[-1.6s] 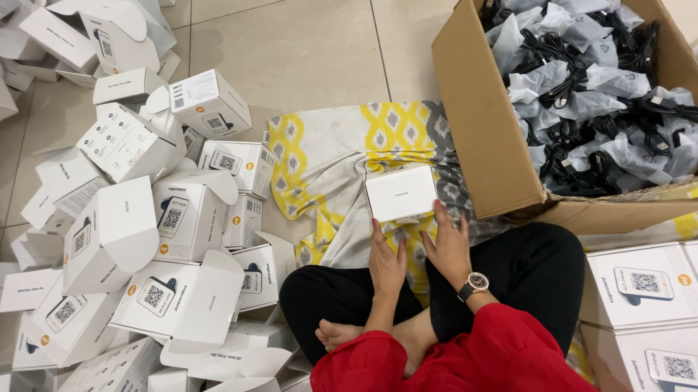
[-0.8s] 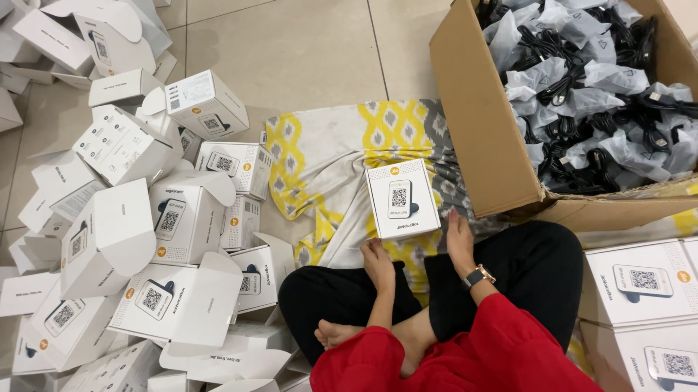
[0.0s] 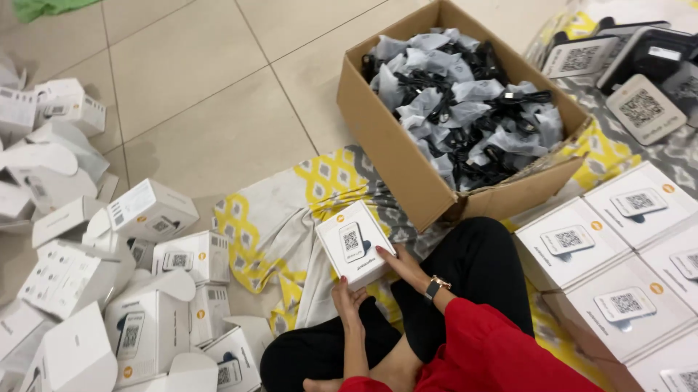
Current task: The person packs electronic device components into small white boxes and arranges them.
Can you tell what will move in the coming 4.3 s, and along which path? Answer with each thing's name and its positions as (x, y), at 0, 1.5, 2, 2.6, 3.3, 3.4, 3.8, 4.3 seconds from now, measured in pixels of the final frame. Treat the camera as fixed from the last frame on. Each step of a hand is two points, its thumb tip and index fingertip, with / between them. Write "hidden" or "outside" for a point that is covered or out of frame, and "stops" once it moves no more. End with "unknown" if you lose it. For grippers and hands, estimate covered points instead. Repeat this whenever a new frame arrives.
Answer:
white QR-printed product box: (354, 244) outside outside outside outside outside outside outside
left hand: (344, 279)/(348, 282) (574, 336)/(559, 292) (569, 336)/(553, 295) stops
right hand: (381, 247)/(391, 247) outside outside outside outside outside outside outside

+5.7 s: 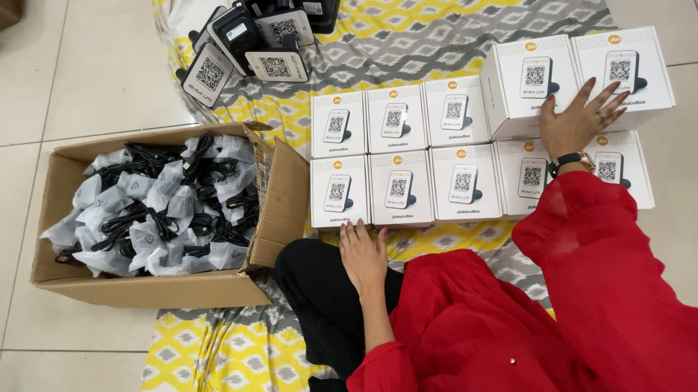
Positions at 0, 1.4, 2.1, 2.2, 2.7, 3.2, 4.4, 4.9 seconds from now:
left hand: (383, 229)/(356, 222) (388, 288)/(373, 276) outside outside outside outside outside outside
right hand: (551, 98)/(597, 76) (403, 184)/(402, 157) outside outside outside outside outside outside

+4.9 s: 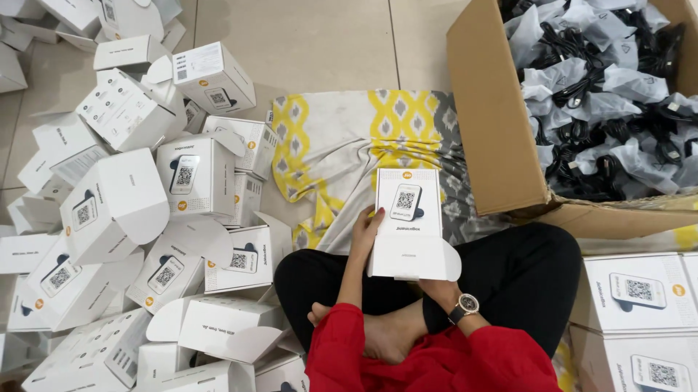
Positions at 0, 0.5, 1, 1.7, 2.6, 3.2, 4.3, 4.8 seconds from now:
white QR-printed product box with flap lid: (409, 221) (417, 212) (416, 217) (402, 209) (405, 203) stops
left hand: (383, 213)/(376, 208) (395, 270)/(394, 233) (393, 261)/(396, 246) (409, 204)/(399, 184) (412, 231)/(407, 228) (416, 227)/(405, 219) (570, 184)/(555, 182) (567, 182)/(555, 180)
right hand: (419, 266)/(417, 255) (417, 264)/(415, 250) (400, 261)/(405, 238) (400, 261)/(405, 234) (402, 256)/(408, 254) (401, 260)/(407, 247) (605, 148)/(631, 133) (614, 162)/(631, 145)

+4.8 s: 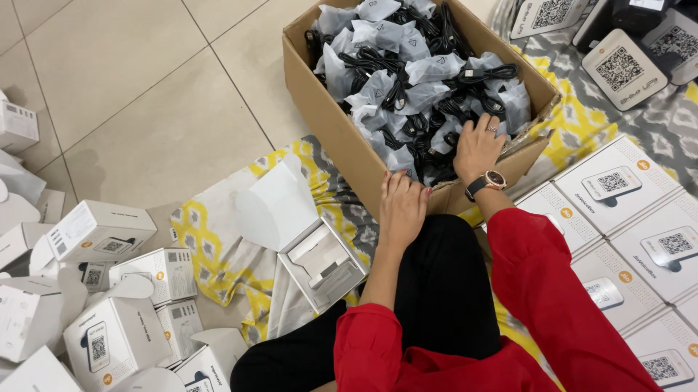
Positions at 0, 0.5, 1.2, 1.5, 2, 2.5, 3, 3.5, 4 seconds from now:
coiled black cable: hidden hidden (376, 202) (303, 288) (286, 287) stops
small translucent plastic bag: hidden hidden (417, 182) (354, 268) (354, 256) (350, 261) (348, 263) (339, 289) (340, 296)
left hand: (428, 189)/(421, 189) (428, 189)/(421, 189) (374, 238)/(362, 219) (326, 282)/(319, 269) (335, 290)/(315, 276) (337, 292)/(332, 290) (330, 292)/(329, 293) (313, 293)/(313, 286) (309, 294)/(299, 288)
right hand: (467, 148)/(471, 131) (462, 150)/(462, 141) (402, 185)/(406, 176) (347, 264)/(346, 264) (357, 257)/(349, 247) (354, 262)/(347, 259) (350, 268)/(344, 257) (351, 298)/(341, 278) (357, 301)/(341, 288)

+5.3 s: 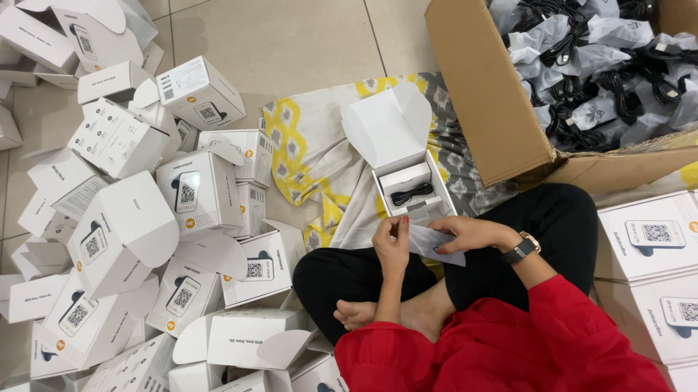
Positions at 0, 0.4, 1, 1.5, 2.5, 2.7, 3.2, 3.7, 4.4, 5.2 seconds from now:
small translucent plastic bag: (432, 243) (427, 244) (433, 235) (428, 230) (417, 203) (419, 205) (421, 200) (423, 209) (407, 214) (373, 210)
left hand: (405, 217)/(404, 222) (394, 214)/(395, 220) (403, 218)/(407, 222) (395, 212)/(400, 223) (423, 224)/(427, 229) (427, 226)/(431, 231) (413, 218)/(416, 229) (417, 224)/(416, 234) (417, 228)/(383, 199) (386, 219)/(354, 202)
right hand: (439, 253)/(425, 235) (435, 254)/(422, 239) (420, 209)/(416, 205) (418, 201)/(415, 212) (423, 202)/(419, 201) (425, 202)/(421, 199) (425, 202)/(420, 197) (424, 210)/(422, 203) (416, 228)/(412, 207) (412, 221)/(417, 190)

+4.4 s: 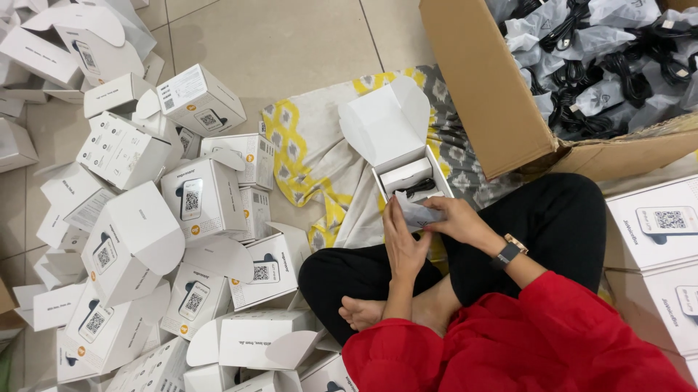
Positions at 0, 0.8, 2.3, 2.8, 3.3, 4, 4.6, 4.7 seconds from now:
small translucent plastic bag: (418, 212) (383, 207) (402, 183) (402, 185) hidden hidden hidden hidden
left hand: (427, 227)/(393, 197) (396, 217)/(364, 199) (402, 189)/(386, 173) (409, 211)/(406, 204) (393, 182)/(394, 182) (399, 192)/(409, 168) (384, 158)/(353, 141) (386, 168)/(356, 149)
right hand: (427, 227)/(423, 206) (423, 220)/(429, 187) (417, 213)/(425, 196) (415, 211)/(432, 171) (411, 213)/(437, 170) (427, 212)/(434, 172) stops

